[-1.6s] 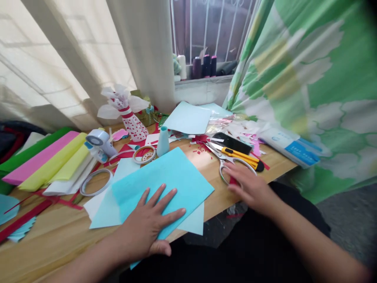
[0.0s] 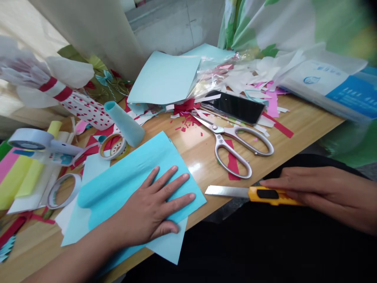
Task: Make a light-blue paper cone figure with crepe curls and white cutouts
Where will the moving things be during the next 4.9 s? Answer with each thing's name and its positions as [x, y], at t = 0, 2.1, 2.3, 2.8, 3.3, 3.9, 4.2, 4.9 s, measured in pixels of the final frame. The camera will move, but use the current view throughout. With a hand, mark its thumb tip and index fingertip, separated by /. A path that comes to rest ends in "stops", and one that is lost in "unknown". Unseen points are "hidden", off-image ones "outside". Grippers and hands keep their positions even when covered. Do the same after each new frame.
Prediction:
yellow utility knife: [268, 196] [271, 206] [271, 211] hidden hidden [293, 115] stops
silver scissors: [226, 136] [226, 136] [226, 136] [226, 136] [226, 136] [221, 135] [240, 137] [277, 198]
left hand: [178, 233]/[195, 197] [179, 244]/[203, 203] [179, 246]/[205, 202] [179, 249]/[205, 203] [184, 231]/[199, 189] unknown
right hand: [290, 196]/[260, 185] [285, 205]/[261, 195] [286, 211]/[257, 201] unknown

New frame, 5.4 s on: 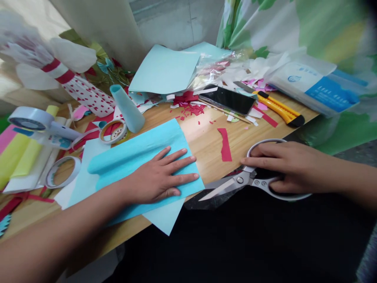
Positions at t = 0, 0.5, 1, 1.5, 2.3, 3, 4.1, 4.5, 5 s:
silver scissors: [249, 178] [238, 180] [237, 183] [238, 182] [238, 184] [236, 184] [238, 190] [235, 192] [234, 191]
blue crepe paper roll: [141, 161] [143, 163] [145, 163] [145, 164] [144, 164] hidden [151, 164] [151, 167] [150, 168]
left hand: [179, 194]/[197, 177] [180, 195]/[197, 180] [180, 194]/[198, 184] stops
right hand: [268, 173]/[242, 165] [255, 176]/[230, 168] [254, 180]/[232, 171] [255, 181]/[234, 172] [249, 188]/[229, 171] [248, 187]/[226, 171] [249, 194]/[227, 176] [247, 195]/[223, 178] [247, 193]/[223, 178]

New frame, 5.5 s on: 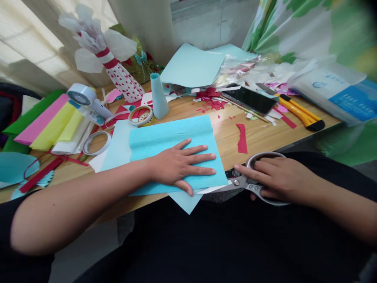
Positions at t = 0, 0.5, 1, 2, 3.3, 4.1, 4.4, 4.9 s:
silver scissors: [244, 182] [245, 184] [238, 185] [240, 186] [231, 184] [229, 185] [224, 186] [224, 185]
blue crepe paper roll: [174, 148] hidden hidden [176, 152] [177, 155] stops
right hand: [256, 184]/[236, 167] [254, 189]/[237, 170] [246, 194]/[229, 171] [249, 189]/[231, 170] [239, 188]/[233, 176] [236, 195]/[233, 181] [233, 195]/[230, 182] [231, 191]/[227, 180]

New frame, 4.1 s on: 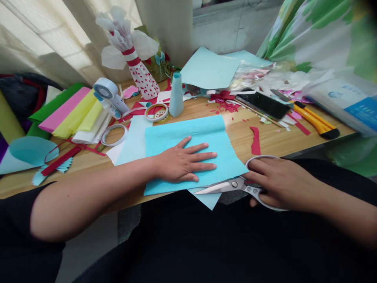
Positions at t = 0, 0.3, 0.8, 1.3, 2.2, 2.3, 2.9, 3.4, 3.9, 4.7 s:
silver scissors: [242, 184] [237, 184] [236, 184] [237, 186] [232, 185] [232, 185] [231, 185] [231, 183] [232, 182] [231, 180]
blue crepe paper roll: [193, 151] [193, 151] [194, 152] [195, 153] [194, 154] [194, 154] [195, 153] [197, 152] [200, 152] [204, 150]
left hand: [199, 181]/[214, 167] [197, 190]/[215, 168] [182, 196]/[202, 174] [172, 205]/[196, 174] [171, 208]/[196, 175] unknown
right hand: [249, 194]/[245, 180] [246, 193]/[243, 181] [244, 190]/[240, 179] [244, 192]/[241, 181] [244, 184]/[235, 179] [245, 184]/[235, 179] [241, 191]/[230, 176] [242, 185]/[232, 175] [244, 179]/[235, 175] [242, 183]/[230, 171]

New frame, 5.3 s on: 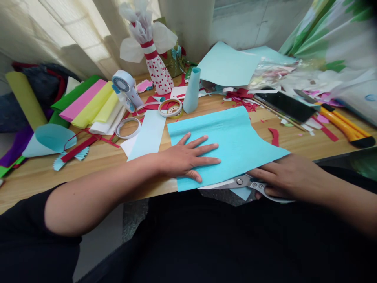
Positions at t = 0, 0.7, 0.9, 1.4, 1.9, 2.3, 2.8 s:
silver scissors: [247, 182] [242, 181] [238, 181] [238, 182] [234, 182] [229, 182] [237, 192]
left hand: [204, 184]/[220, 162] [210, 175]/[220, 157] unknown
right hand: [263, 180]/[247, 174] [255, 185]/[238, 170] [253, 184]/[238, 171] [257, 178]/[238, 172] [244, 190]/[231, 171] [241, 183]/[227, 170] [249, 187]/[230, 177]

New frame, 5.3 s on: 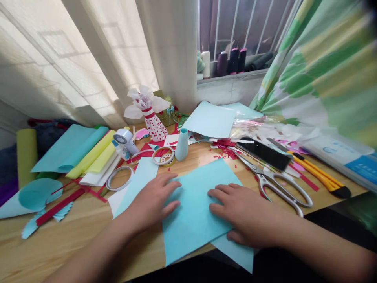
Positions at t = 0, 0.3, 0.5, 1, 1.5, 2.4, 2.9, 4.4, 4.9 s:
blue crepe paper sheet: [197, 208] [193, 192] [199, 181] [206, 195] [215, 173] stops
light-blue paper cone: [182, 145] [182, 145] [182, 145] [182, 145] [181, 147] [173, 176] [203, 191] [198, 200] [197, 197]
left hand: [177, 202]/[181, 189] [173, 190]/[178, 180] [139, 195]/[161, 166] [161, 185]/[164, 174] [172, 199]/[177, 197] [177, 179]/[184, 175] [209, 207]/[196, 177] [207, 188]/[205, 185] [204, 184]/[203, 182]
right hand: [229, 236]/[215, 216] [229, 193]/[221, 197] [241, 170]/[230, 169] [218, 171]/[214, 162] [185, 139]/[185, 139] [213, 212]/[201, 209] [200, 217]/[199, 174] [205, 186]/[213, 191] [274, 190]/[269, 181]

